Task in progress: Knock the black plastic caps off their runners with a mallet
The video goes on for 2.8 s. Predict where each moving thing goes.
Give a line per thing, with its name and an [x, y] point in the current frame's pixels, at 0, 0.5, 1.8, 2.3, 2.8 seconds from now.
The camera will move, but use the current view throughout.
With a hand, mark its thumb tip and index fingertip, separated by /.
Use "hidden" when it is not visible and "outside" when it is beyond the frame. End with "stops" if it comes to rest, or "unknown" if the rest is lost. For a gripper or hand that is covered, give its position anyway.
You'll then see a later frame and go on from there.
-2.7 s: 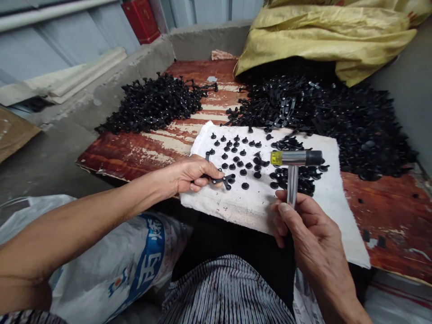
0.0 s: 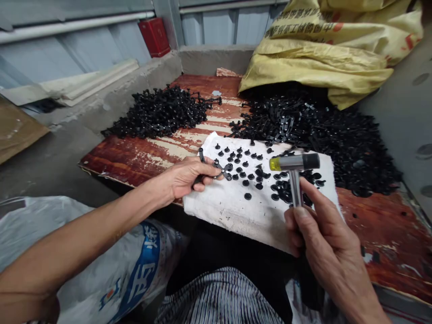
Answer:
yellow and black tipped mallet: [296, 195] [299, 197] [283, 192] [288, 198] [301, 201]
black plastic runner: [212, 169] [208, 170] [247, 206] [237, 206] [235, 205]
left hand: [222, 176]/[217, 171] [220, 171]/[217, 168] [239, 192]/[238, 191] [243, 200]/[239, 212] [242, 195]/[236, 205]
right hand: [293, 208]/[293, 179] [298, 206]/[299, 180] [269, 200]/[267, 205] [280, 206]/[274, 203] [291, 208]/[286, 205]

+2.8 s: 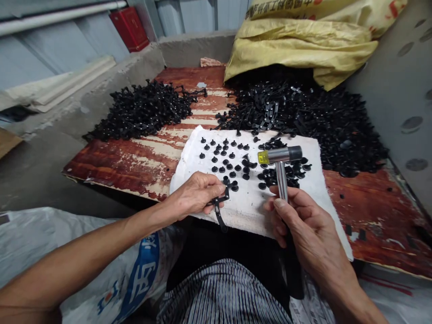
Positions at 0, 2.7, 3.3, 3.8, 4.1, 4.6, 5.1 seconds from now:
black plastic runner: [220, 198] [205, 194] [195, 166] [195, 164] stops
left hand: [227, 187]/[221, 198] [221, 198]/[210, 193] [202, 164]/[200, 160] [203, 162]/[199, 158] stops

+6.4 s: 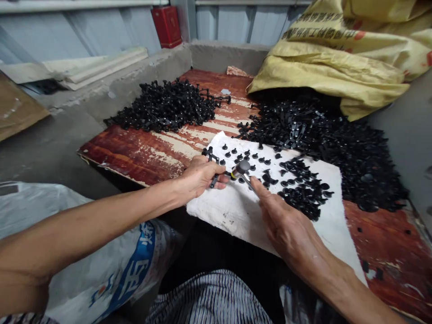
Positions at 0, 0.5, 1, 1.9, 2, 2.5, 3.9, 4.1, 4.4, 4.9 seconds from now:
yellow and black tipped mallet: [252, 184] [254, 182] [287, 188] [282, 193] [281, 194] [280, 193] hidden [249, 153] [250, 163] [280, 194]
black plastic runner: [217, 168] [216, 163] [215, 157] [201, 163] [201, 164] [201, 164] [204, 166] [204, 166] [203, 165] [112, 62]
left hand: [229, 170]/[227, 163] [222, 171]/[221, 171] [218, 153]/[212, 160] [214, 155]/[208, 152] [214, 155]/[208, 151] [214, 156]/[209, 152] [212, 161]/[211, 154] [212, 162]/[212, 156] [210, 160]/[208, 154] [126, 78]/[121, 78]
right hand: [268, 212]/[251, 180] [268, 208]/[251, 176] [287, 206]/[282, 176] [282, 206]/[275, 185] [281, 207]/[276, 184] [285, 209]/[278, 185] unknown

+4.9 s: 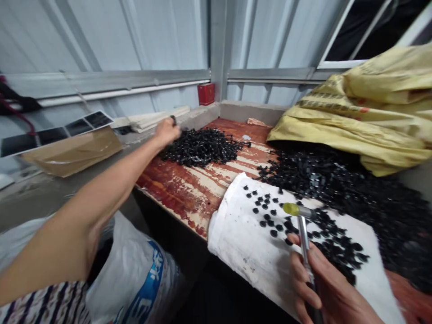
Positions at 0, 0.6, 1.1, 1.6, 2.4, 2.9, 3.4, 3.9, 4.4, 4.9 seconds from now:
yellow and black tipped mallet: [305, 248] [327, 247] [330, 249] [338, 253] [330, 252] [306, 243] [304, 242] [303, 242] [302, 241] [280, 222]
black plastic runner: [173, 121] [183, 133] stops
black plastic runner: hidden hidden [268, 162] [309, 238] [262, 232] [244, 208] stops
left hand: [181, 132]/[177, 131] [267, 174]/[272, 172] [264, 165]/[264, 171] [298, 239]/[297, 249] [285, 234]/[265, 228] [254, 206]/[250, 205] stops
right hand: [306, 248]/[288, 237] [332, 250]/[309, 237] [337, 254]/[313, 239] [341, 256]/[321, 248] [317, 258]/[305, 247] [303, 252]/[292, 245] [303, 251]/[291, 245] [303, 251]/[290, 243] [301, 251]/[286, 242] [290, 246]/[278, 210]

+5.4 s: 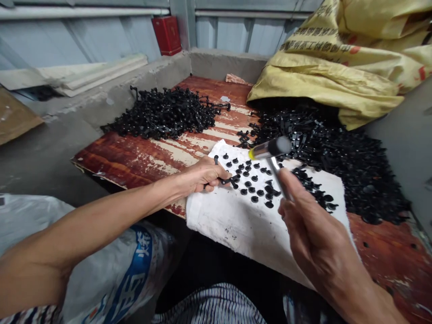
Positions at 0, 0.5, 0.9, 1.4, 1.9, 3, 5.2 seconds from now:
yellow and black tipped mallet: [281, 181] [285, 195] [288, 195] [299, 203] [297, 203] hidden hidden
black plastic runner: [220, 178] [217, 176] [226, 185] [228, 187] [228, 187] [227, 186] [246, 211]
left hand: [230, 176]/[227, 176] [230, 179]/[225, 173] [238, 182]/[236, 180] [238, 184]/[241, 185] [238, 184]/[240, 186] [238, 184]/[240, 188] [250, 203]/[243, 212]
right hand: [273, 210]/[266, 173] [282, 209]/[279, 183] [280, 206]/[272, 195] [290, 212]/[282, 204] [289, 213]/[280, 203] unknown

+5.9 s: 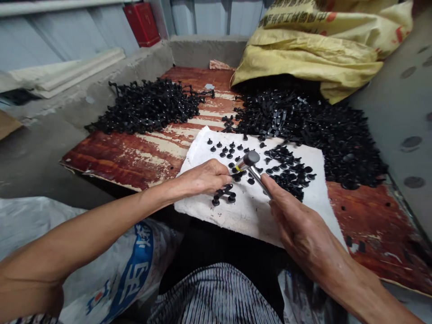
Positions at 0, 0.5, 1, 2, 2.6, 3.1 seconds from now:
yellow and black tipped mallet: [262, 183] [289, 179] [259, 178] [283, 177] [276, 176] [265, 174]
black plastic runner: [225, 188] [225, 188] [241, 202] [228, 181] stops
left hand: [230, 181]/[220, 188] [229, 182]/[219, 188] [243, 195]/[232, 200] [232, 176]/[228, 182] [231, 178]/[221, 183] [230, 177]/[222, 182]
right hand: [280, 210]/[267, 173] [285, 210]/[277, 171] [255, 193]/[256, 194] [272, 188]/[270, 196] [274, 190]/[265, 183] [278, 195]/[264, 163]

